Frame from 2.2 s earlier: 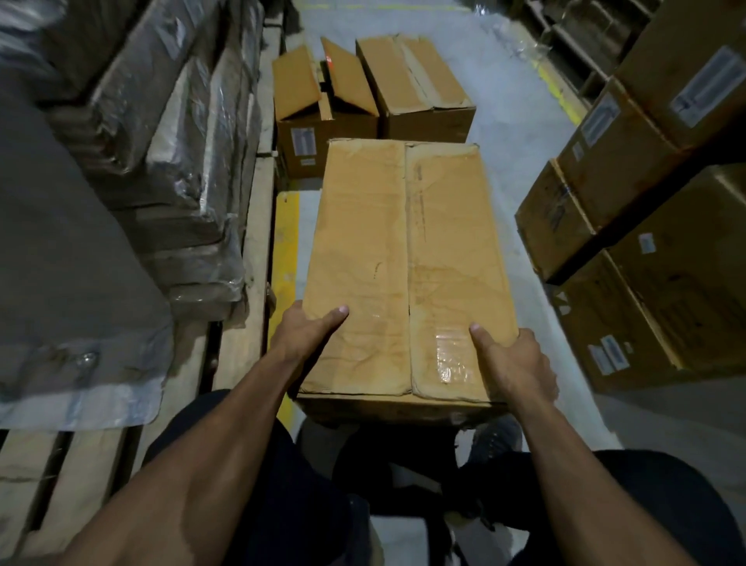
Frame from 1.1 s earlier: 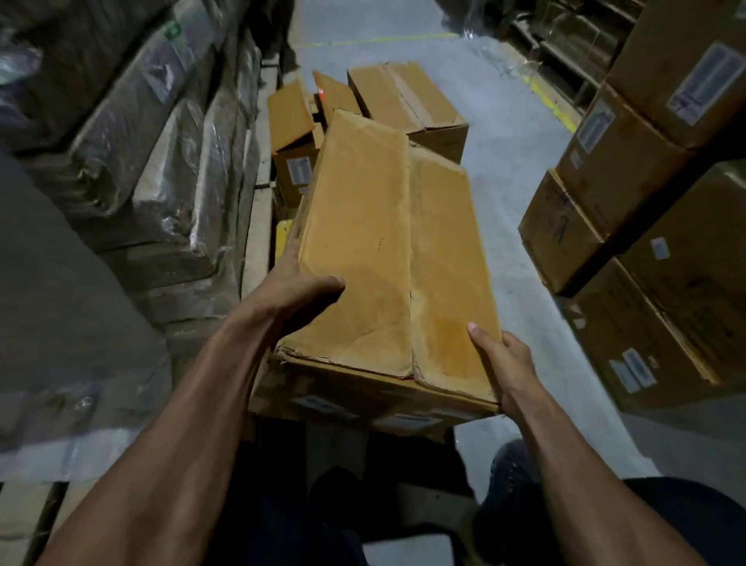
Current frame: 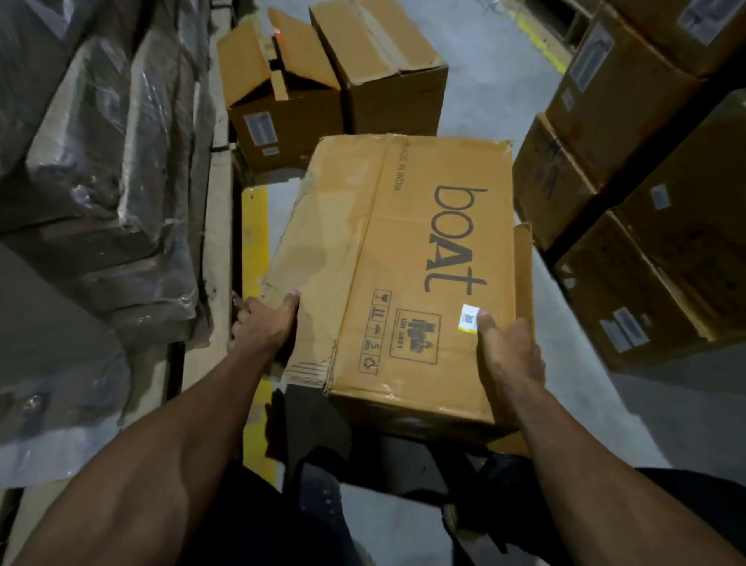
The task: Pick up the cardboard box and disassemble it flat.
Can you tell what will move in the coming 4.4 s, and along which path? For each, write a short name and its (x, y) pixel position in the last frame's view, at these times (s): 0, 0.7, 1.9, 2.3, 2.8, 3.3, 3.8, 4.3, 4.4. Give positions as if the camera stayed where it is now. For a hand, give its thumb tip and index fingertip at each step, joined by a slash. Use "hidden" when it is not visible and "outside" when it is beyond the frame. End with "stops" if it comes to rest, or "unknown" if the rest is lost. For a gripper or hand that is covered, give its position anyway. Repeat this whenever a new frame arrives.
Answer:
brown boAt cardboard box: (408, 280) (362, 259) (366, 282) (377, 265) (345, 269) (372, 290) (372, 266) stops
left hand: (296, 289)/(248, 296) (228, 264)/(213, 285) (340, 351)/(312, 365) (359, 308)/(335, 296) (427, 350)/(415, 324) (386, 389)/(376, 352) (382, 309)/(362, 305) (381, 276)/(354, 302) (381, 288)/(356, 310)
right hand: (486, 309)/(508, 325) (443, 279)/(462, 285) (395, 337)/(466, 309) (411, 314)/(454, 313) (429, 306)/(431, 314) (469, 348)/(471, 352) (464, 306)/(457, 331) (464, 324)/(458, 327) (469, 326)/(460, 326)

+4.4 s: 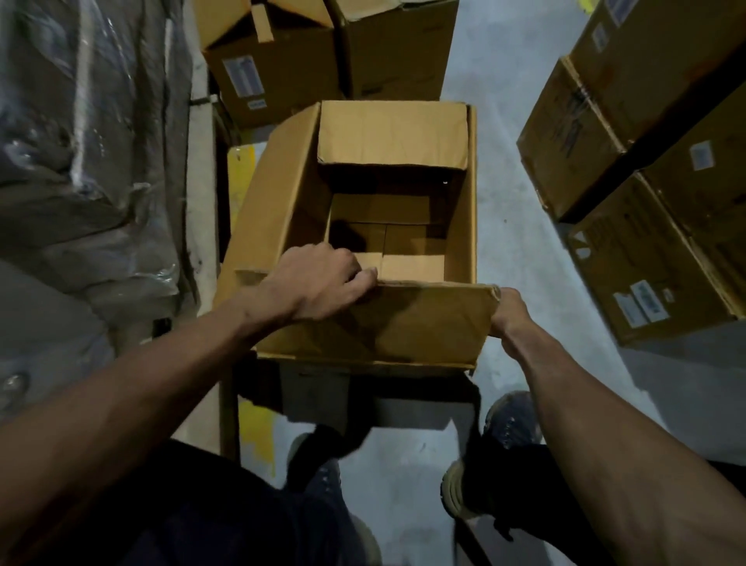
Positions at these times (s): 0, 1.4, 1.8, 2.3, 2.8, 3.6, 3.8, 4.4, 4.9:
brown boAt cardboard box: (373, 239) (353, 326) (366, 312) (366, 276) (372, 248) (369, 273) (365, 283) (364, 293) (364, 268)
left hand: (378, 264)/(350, 288) (391, 468)/(375, 428) (368, 212)/(374, 228) (364, 152)/(365, 161) (387, 154)/(382, 127) (337, 207)/(323, 169) (293, 268)/(261, 230) (274, 291)/(274, 290) (246, 262)/(248, 259)
right hand: (476, 302)/(466, 302) (459, 362)/(471, 354) (445, 240)/(462, 242) (452, 246)/(459, 241) (450, 237)/(462, 230) (455, 241)/(466, 235) (451, 253)/(469, 246) (461, 304)/(468, 297) (498, 270)/(499, 268)

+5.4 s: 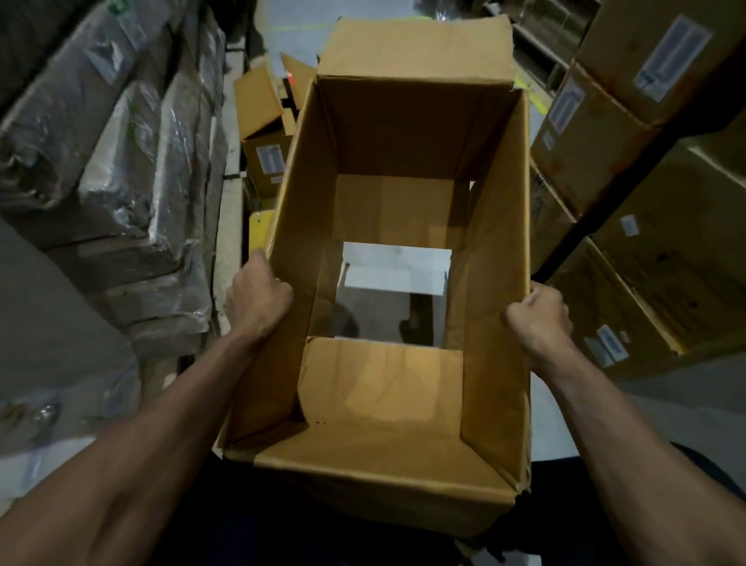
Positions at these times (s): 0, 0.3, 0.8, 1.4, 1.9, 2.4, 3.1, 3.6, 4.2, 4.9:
brown boAt cardboard box: (390, 280) (397, 271) (379, 280) (388, 281) (426, 263) (474, 250) (398, 252) (375, 263) (430, 294) (474, 191)
left hand: (278, 277)/(270, 256) (409, 349)/(405, 317) (419, 407)/(400, 404) (336, 288)/(316, 240) (315, 305)/(324, 252) (456, 346)/(416, 271) (370, 246)/(364, 244) (326, 236)/(318, 238) (346, 258)/(355, 283) (364, 163)/(373, 180)
right hand: (509, 300)/(511, 291) (518, 288)/(517, 281) (494, 281)/(494, 261) (500, 294)/(500, 281) (522, 245)/(533, 231) (516, 200)/(513, 196) (453, 236)/(476, 220) (517, 336)/(545, 364) (541, 360)/(531, 359) (589, 224)/(585, 227)

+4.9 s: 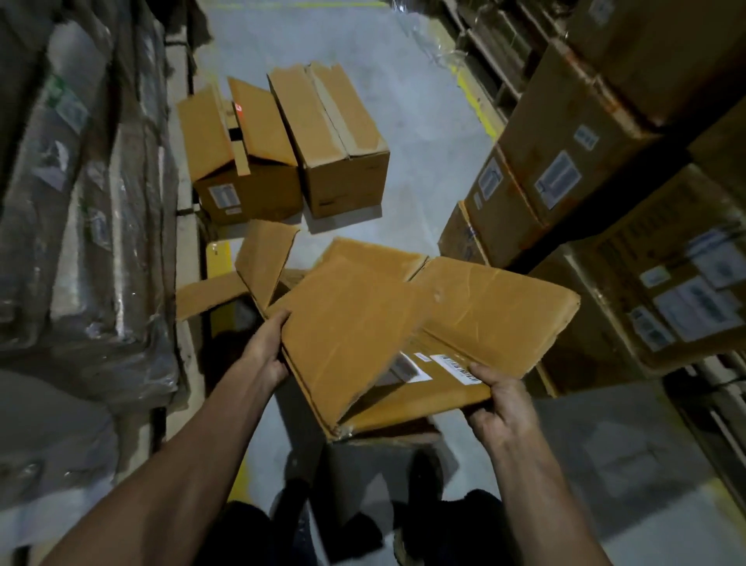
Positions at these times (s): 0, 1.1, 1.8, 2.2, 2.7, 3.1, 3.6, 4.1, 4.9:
brown boAt cardboard box: (385, 333) (412, 286) (457, 356) (491, 339) (537, 224) outside hidden hidden outside
left hand: (298, 307)/(307, 317) outside/(360, 489) (257, 529)/(279, 558) (328, 497)/(308, 488) (331, 174)/(285, 176) unknown
right hand: (461, 371)/(465, 358) (524, 234)/(521, 202) (573, 297)/(560, 261) (607, 314)/(589, 289) (642, 317)/(620, 323) (615, 235)/(565, 247) outside/(292, 65) outside outside

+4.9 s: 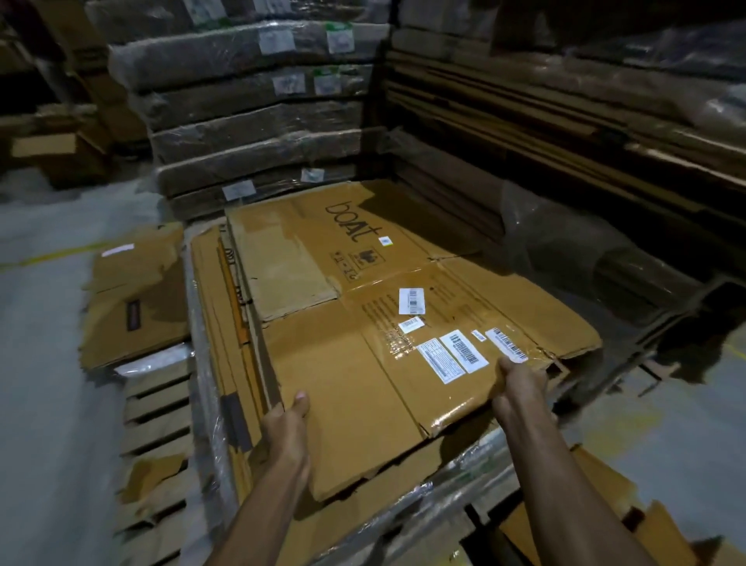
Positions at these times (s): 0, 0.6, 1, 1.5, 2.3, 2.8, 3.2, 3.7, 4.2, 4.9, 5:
brown boAt cardboard box: (390, 315) (369, 288) (367, 283) (337, 288) hidden hidden hidden hidden hidden hidden hidden
brown Crompton cardboard box: (725, 555) (725, 555) (725, 555) (725, 555) (725, 555) (725, 555) outside outside outside outside outside
left hand: (303, 393)/(306, 397) (299, 367)/(274, 352) (298, 376)/(278, 360) (389, 388)/(388, 363) outside outside outside outside outside outside outside
right hand: (497, 367)/(510, 360) (449, 351)/(457, 345) (440, 339)/(451, 344) (486, 403)/(499, 401) outside outside outside outside outside outside outside

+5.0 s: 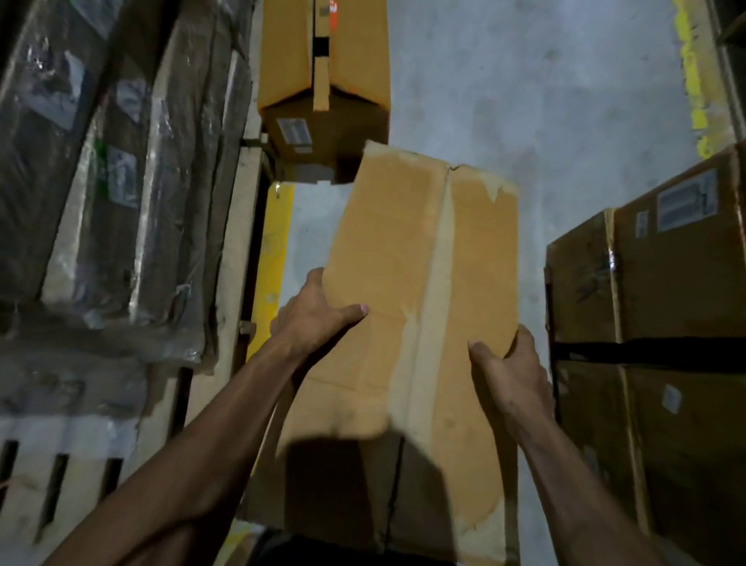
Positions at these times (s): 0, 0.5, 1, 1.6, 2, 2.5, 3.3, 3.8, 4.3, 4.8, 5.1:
brown Crompton cardboard box: (408, 356) (364, 395) (338, 449) (303, 527) (307, 558) (256, 497) (315, 450) (323, 445) (315, 503) (319, 488) (327, 477)
left hand: (375, 304)/(335, 277) (332, 347)/(300, 321) (312, 389)/(293, 362) (280, 469)/(273, 431) (282, 483)/(277, 458) (320, 463)/(308, 406) (280, 416)/(255, 382) (256, 403)/(218, 391) (284, 451)/(287, 458) (307, 490)/(244, 448) (312, 498)/(287, 457)
right hand: (473, 338)/(513, 329) (437, 368)/(485, 352) (418, 408)/(453, 403) (399, 492)/(433, 490) (416, 499)/(430, 508) (385, 462)/(366, 463) (385, 439)/(404, 433) (414, 449)/(440, 443) (403, 481)/(428, 477) (383, 472)/(428, 476) (385, 471)/(429, 472)

